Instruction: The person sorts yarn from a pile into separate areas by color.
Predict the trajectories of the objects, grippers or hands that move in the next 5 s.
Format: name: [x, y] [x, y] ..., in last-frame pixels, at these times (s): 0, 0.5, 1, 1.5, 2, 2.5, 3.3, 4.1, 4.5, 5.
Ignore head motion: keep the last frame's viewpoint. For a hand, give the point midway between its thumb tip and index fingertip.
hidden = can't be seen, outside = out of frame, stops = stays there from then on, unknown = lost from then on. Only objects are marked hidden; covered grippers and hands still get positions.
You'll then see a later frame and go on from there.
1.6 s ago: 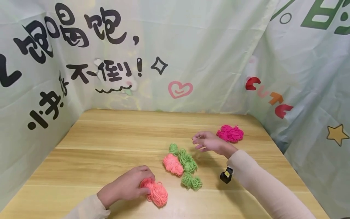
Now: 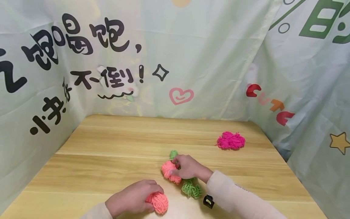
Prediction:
coral pink yarn bundle: [158, 202] [159, 201] [159, 192] [157, 187] [154, 177] [153, 169] [153, 161] [155, 153] [156, 150] [159, 145]
coral pink yarn bundle: [170, 172] [170, 172] [170, 171] [172, 169] [172, 167] [173, 164] [173, 158] [177, 149] [179, 146] [179, 142]
left hand: [160, 204] [161, 203] [164, 195] [163, 187] [159, 174] [157, 165] [156, 156] [157, 147] [158, 144] [161, 140]
right hand: [174, 170] [172, 172] [173, 170] [174, 167] [174, 168] [175, 164] [176, 155] [180, 147] [181, 144] [182, 140]

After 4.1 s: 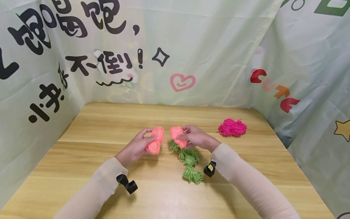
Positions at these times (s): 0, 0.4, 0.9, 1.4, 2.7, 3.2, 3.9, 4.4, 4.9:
coral pink yarn bundle: [156, 141] [157, 137] [160, 132] [163, 128] [172, 123] [173, 123] [176, 123] stops
coral pink yarn bundle: [178, 136] [180, 134] [181, 129] [183, 127] [186, 123] stops
left hand: [158, 134] [159, 131] [162, 127] [166, 124] [174, 121] [175, 120] [178, 121] [179, 123] [181, 124]
right hand: [181, 134] [182, 131] [184, 128] [186, 126] [189, 122] stops

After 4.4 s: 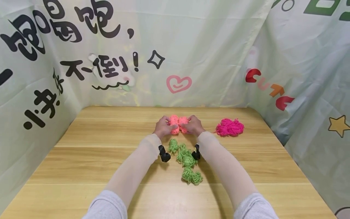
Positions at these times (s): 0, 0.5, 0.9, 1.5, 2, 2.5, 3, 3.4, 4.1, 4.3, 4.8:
small green yarn ball: [173, 145] [173, 145] [173, 145] [173, 145] [173, 145] [173, 145] [173, 145] [171, 146] [165, 146] [163, 146] [160, 146]
left hand: [177, 125] [178, 125] [177, 124] [173, 123] [173, 131] [177, 139] [180, 147] [178, 149] [171, 149] [169, 149] [167, 149]
right hand: [187, 124] [187, 124] [187, 123] [189, 123] [188, 129] [186, 138] [186, 152] [186, 158] [188, 163] [186, 160] [184, 160]

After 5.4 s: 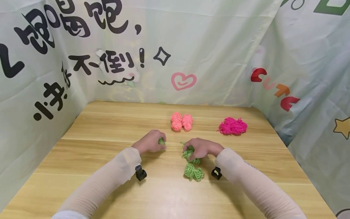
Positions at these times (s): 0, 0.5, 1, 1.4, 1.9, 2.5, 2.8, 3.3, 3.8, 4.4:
small green yarn ball: [162, 142] [159, 141] [159, 142] [158, 142] [156, 140] [151, 139] [150, 138] [147, 137] [144, 136] [139, 133]
loose green yarn bundle: [190, 155] [191, 154] [191, 152] [190, 151] [186, 149] [182, 145] [180, 144] [179, 142] [176, 139] [169, 137]
left hand: [168, 145] [165, 142] [166, 140] [165, 137] [161, 134] [157, 134] [156, 133] [153, 132] [149, 130] [142, 127]
right hand: [190, 158] [190, 155] [190, 150] [188, 148] [184, 146] [180, 141] [178, 139] [177, 137] [173, 134] [168, 131]

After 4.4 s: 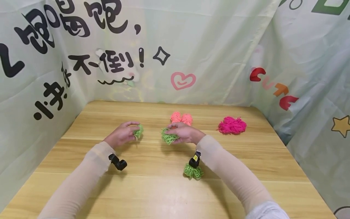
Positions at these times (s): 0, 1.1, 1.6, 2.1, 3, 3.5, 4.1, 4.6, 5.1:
small green yarn ball: [138, 132] [132, 130] [129, 129] [127, 129] [122, 129] [120, 129] [118, 127] [116, 127] [113, 127]
loose green yarn bundle: [169, 136] [158, 132] [155, 130] [151, 129] [139, 126] [136, 127] [132, 127] [127, 128] [124, 127]
left hand: [142, 126] [135, 124] [132, 124] [129, 124] [124, 124] [122, 124] [119, 123] [117, 123] [113, 123]
right hand: [168, 131] [157, 126] [154, 124] [150, 123] [143, 123] [141, 122] [140, 119] [136, 121] [133, 121]

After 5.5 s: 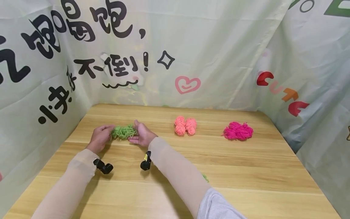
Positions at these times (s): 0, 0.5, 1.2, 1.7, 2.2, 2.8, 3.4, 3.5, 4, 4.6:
tied green yarn bundle: [206, 178] [206, 178] [206, 178] [206, 178] [206, 178] [206, 178] [206, 178] [206, 178] [204, 185] [194, 175]
left hand: [115, 126] [115, 126] [111, 122] [108, 122] [114, 126] [125, 132] [117, 127] [113, 126] [108, 126] [105, 125]
right hand: [135, 124] [139, 123] [145, 120] [154, 120] [165, 127] [181, 143] [188, 169] [190, 173] [193, 180] [186, 168]

